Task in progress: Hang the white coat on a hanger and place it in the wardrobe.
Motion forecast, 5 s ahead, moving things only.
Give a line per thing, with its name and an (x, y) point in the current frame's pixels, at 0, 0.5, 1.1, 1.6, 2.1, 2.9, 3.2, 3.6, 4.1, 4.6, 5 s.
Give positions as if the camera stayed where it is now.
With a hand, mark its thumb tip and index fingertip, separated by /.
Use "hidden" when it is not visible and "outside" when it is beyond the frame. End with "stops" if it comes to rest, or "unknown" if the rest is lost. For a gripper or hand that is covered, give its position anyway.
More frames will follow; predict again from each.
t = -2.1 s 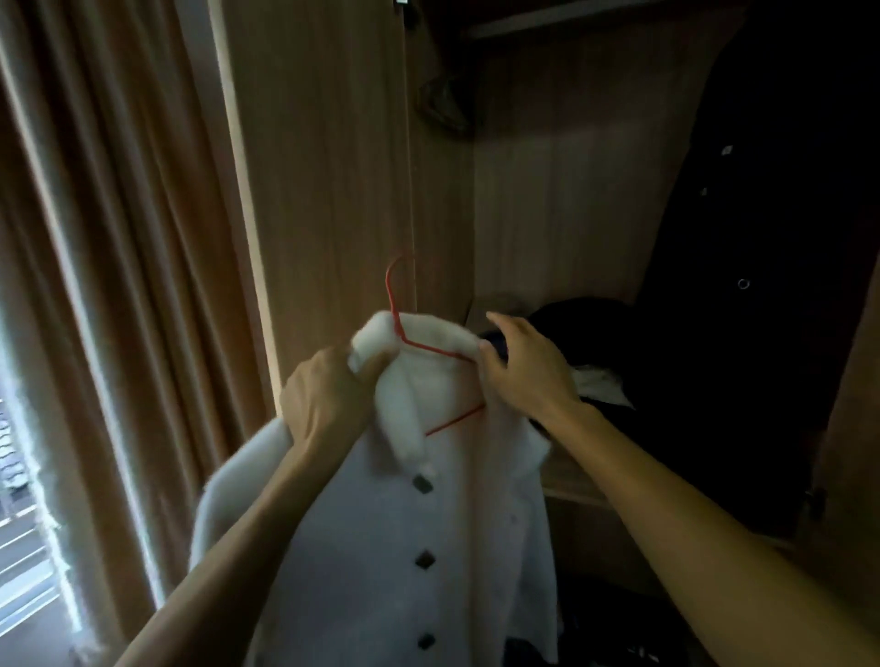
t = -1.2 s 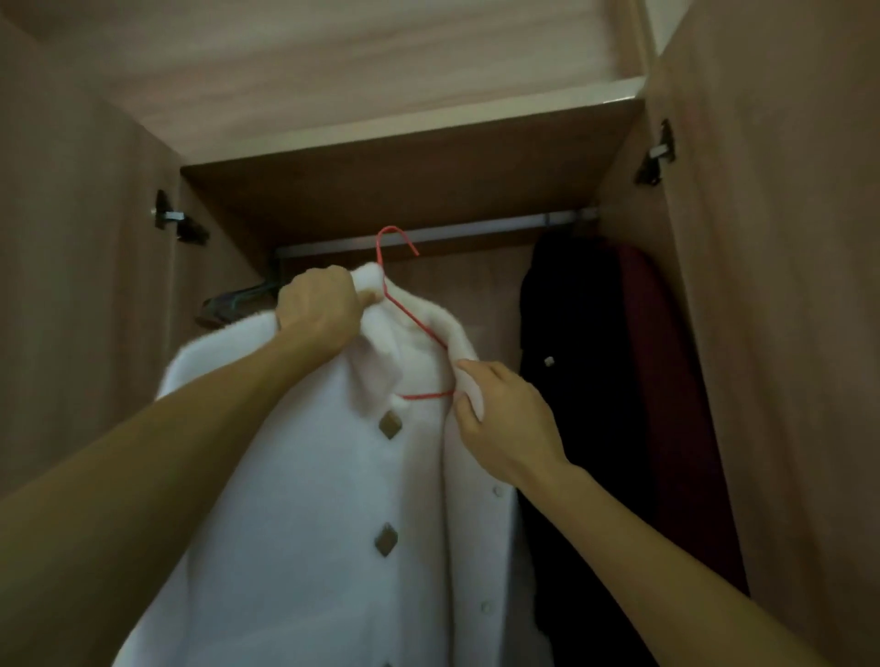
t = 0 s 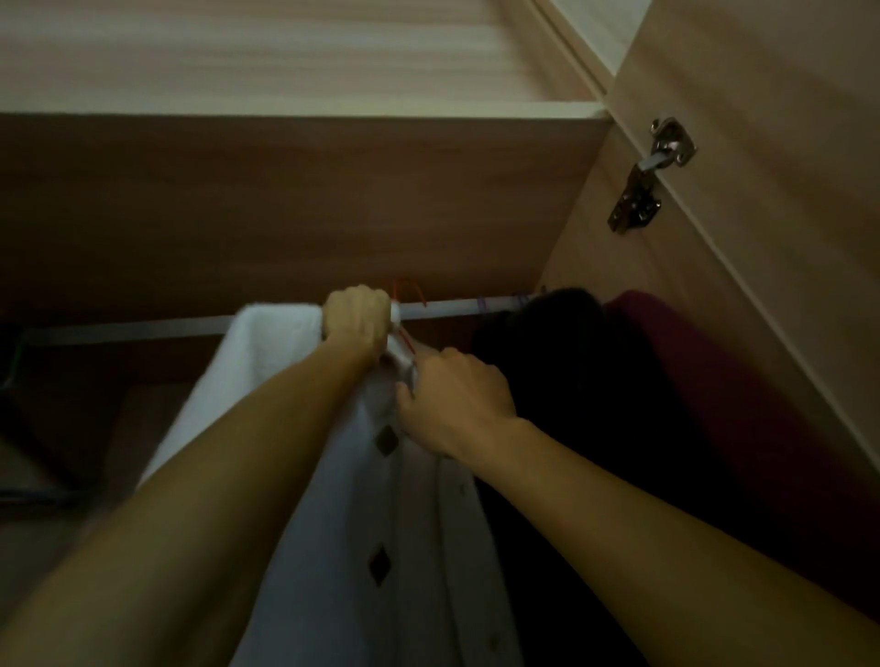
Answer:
white coat: (364, 516) (368, 525) (372, 537) outside hidden outside outside hidden outside outside hidden
red hanger: (400, 325) hidden hidden (426, 307) (426, 307) (426, 307) (426, 307) (426, 307) (426, 307) (426, 307) hidden
right hand: (398, 377)/(402, 351) (415, 375)/(430, 370) (431, 367)/(439, 344) (483, 332)/(473, 325) (443, 533)/(438, 468) outside outside unknown

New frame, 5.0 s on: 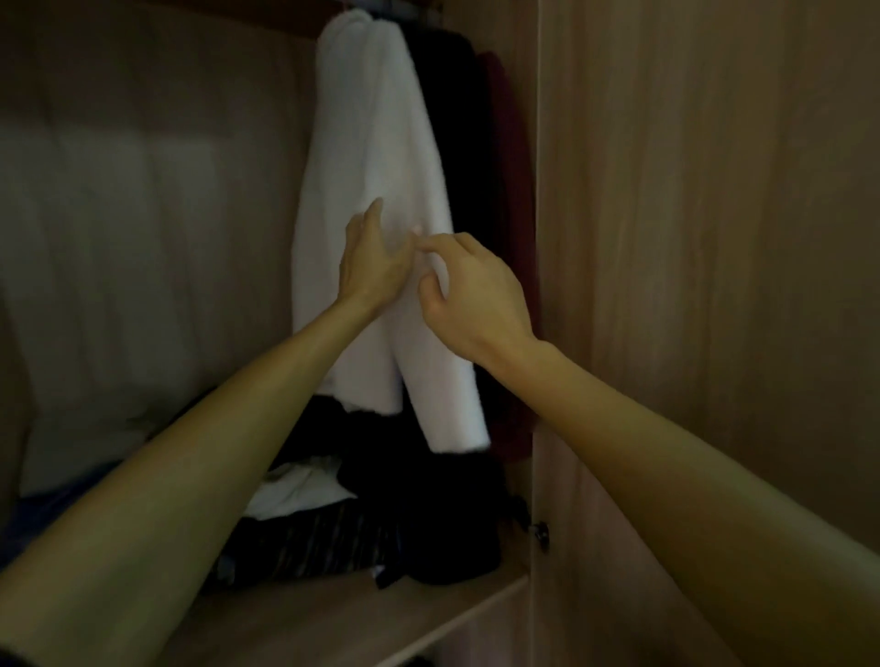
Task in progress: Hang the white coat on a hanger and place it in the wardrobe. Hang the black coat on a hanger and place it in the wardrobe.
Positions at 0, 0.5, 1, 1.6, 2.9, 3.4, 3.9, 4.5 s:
white coat: (371, 199) (535, 362) (535, 362) hidden hidden hidden hidden hidden
left hand: (414, 228)/(375, 198) (378, 394)/(359, 357) outside unknown
right hand: (428, 267)/(419, 234) (462, 393)/(444, 352) outside unknown

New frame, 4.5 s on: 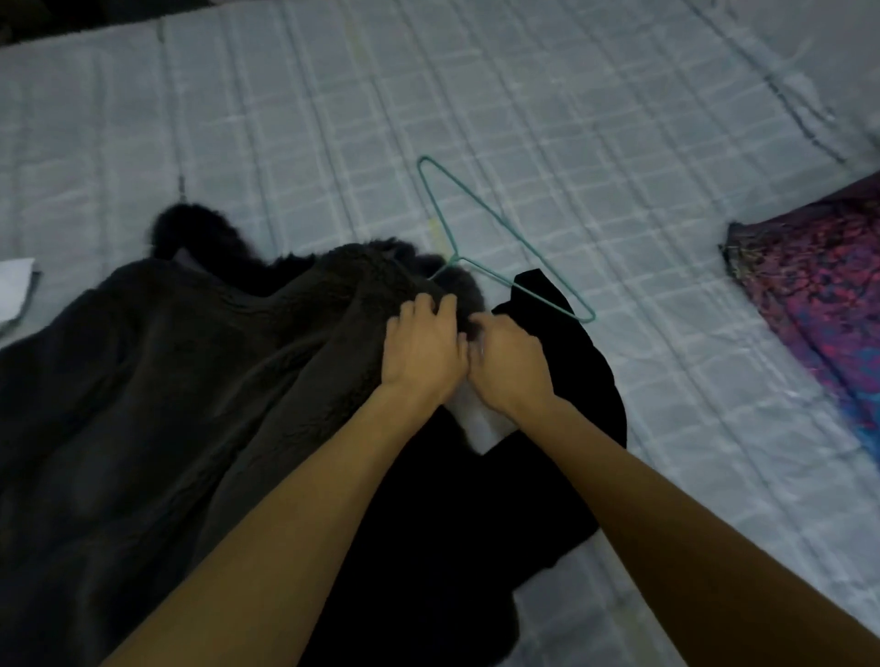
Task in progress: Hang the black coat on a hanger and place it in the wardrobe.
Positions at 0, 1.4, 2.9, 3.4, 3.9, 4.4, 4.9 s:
black fur-collared coat: (234, 399) (214, 501) hidden hidden outside outside outside
green hanger: (495, 245) (425, 633) hidden hidden hidden hidden hidden
left hand: (462, 328)/(447, 290) outside unknown
right hand: (465, 342)/(470, 322) (194, 452)/(236, 462) unknown

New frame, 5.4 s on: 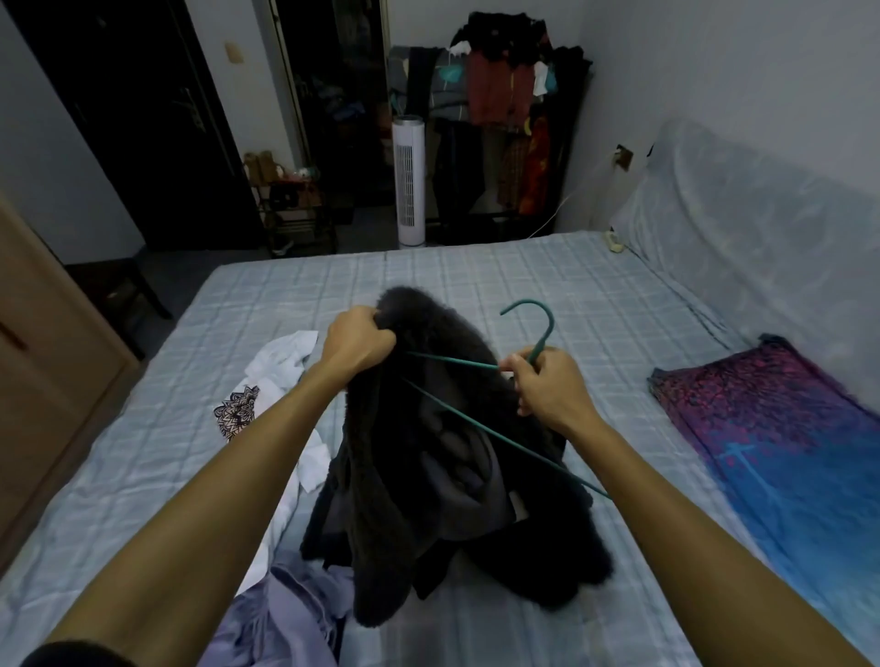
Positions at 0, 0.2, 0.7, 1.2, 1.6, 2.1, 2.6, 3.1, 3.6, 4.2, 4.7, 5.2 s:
black fur-collared coat: (440, 461) (445, 474) (448, 449) (442, 450) (437, 441) (431, 448) (410, 444) (424, 414) (390, 408) (364, 391) (396, 234) (479, 205)
green hanger: (502, 406) (482, 411) (512, 371) (493, 387) (480, 358) (479, 361) (439, 363) (399, 334) (399, 321) (361, 268) outside outside
left hand: (386, 338)/(383, 342) (429, 346)/(432, 341) (375, 319)/(373, 308) (465, 377)/(458, 322) (413, 345)/(407, 333) (414, 356)/(397, 351) (367, 375)/(340, 378) (315, 348)/(302, 349) (304, 310)/(308, 291) (299, 276)/(280, 282) (190, 23)/(178, 12) (241, 49)/outside
right hand: (512, 359)/(500, 371) (478, 358)/(472, 374) (529, 361)/(519, 371) (501, 336)/(494, 360) (488, 337)/(493, 309) (447, 453)/(474, 430) (493, 405)/(489, 404) (574, 315)/(549, 291) (515, 286)/(518, 293) (436, 280)/(416, 254) outside outside

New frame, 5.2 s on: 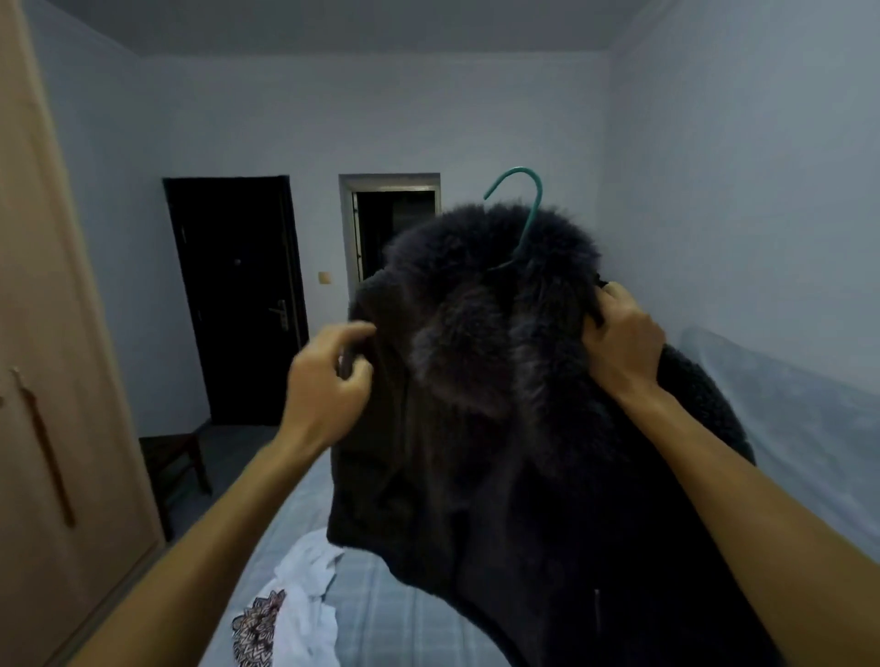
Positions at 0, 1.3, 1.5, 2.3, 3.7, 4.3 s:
black fur-collared coat: (529, 454) (458, 527) (468, 515) (481, 523) outside outside
green hanger: (520, 254) (432, 327) (434, 313) (481, 342) (330, 455) outside
left hand: (367, 357)/(377, 327) (328, 368)/(307, 381) (334, 362)/(324, 369) (368, 378)/(350, 399) (245, 505)/(215, 456) unknown
right hand: (588, 301)/(582, 306) (573, 380)/(558, 365) (571, 345)/(572, 330) (578, 369)/(593, 373) (445, 482)/(455, 487) outside

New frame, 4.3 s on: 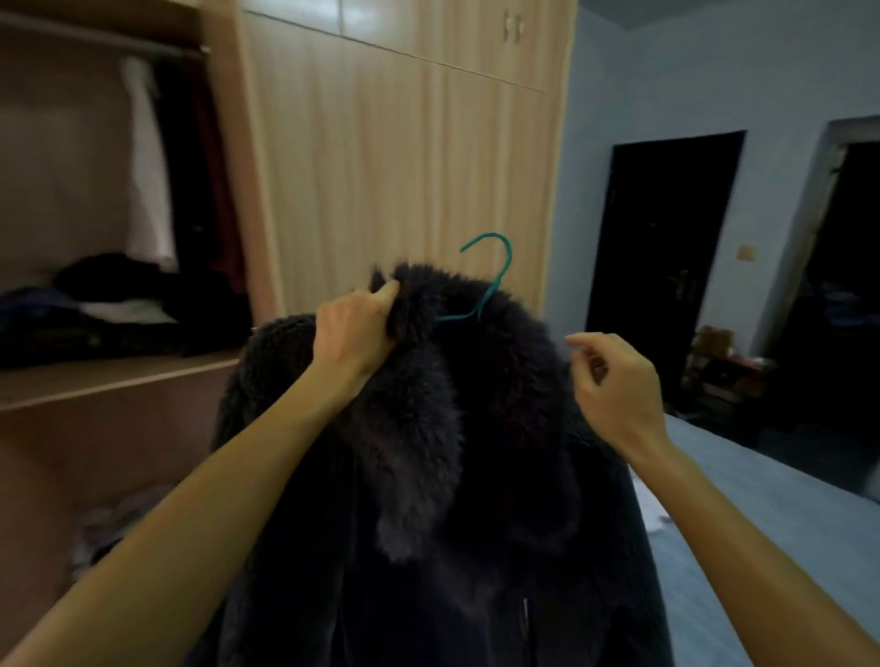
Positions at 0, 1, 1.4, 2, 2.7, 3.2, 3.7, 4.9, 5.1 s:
black fur-collared coat: (447, 495) outside outside outside outside (28, 164) (96, 157) (93, 125) (89, 116)
green hanger: (477, 314) outside outside outside outside (17, 64) (89, 68) hidden hidden
left hand: (397, 313)/(395, 277) outside outside outside outside outside (69, 76)/(70, 77) (78, 45)/(81, 47) (73, 40)/(76, 41)
right hand: (577, 350)/(565, 340) outside outside (2, 213)/(4, 207) (10, 120)/(10, 116) (75, 116)/(70, 111) (92, 106)/(90, 101) (85, 93)/(92, 96) (87, 95)/(93, 98)

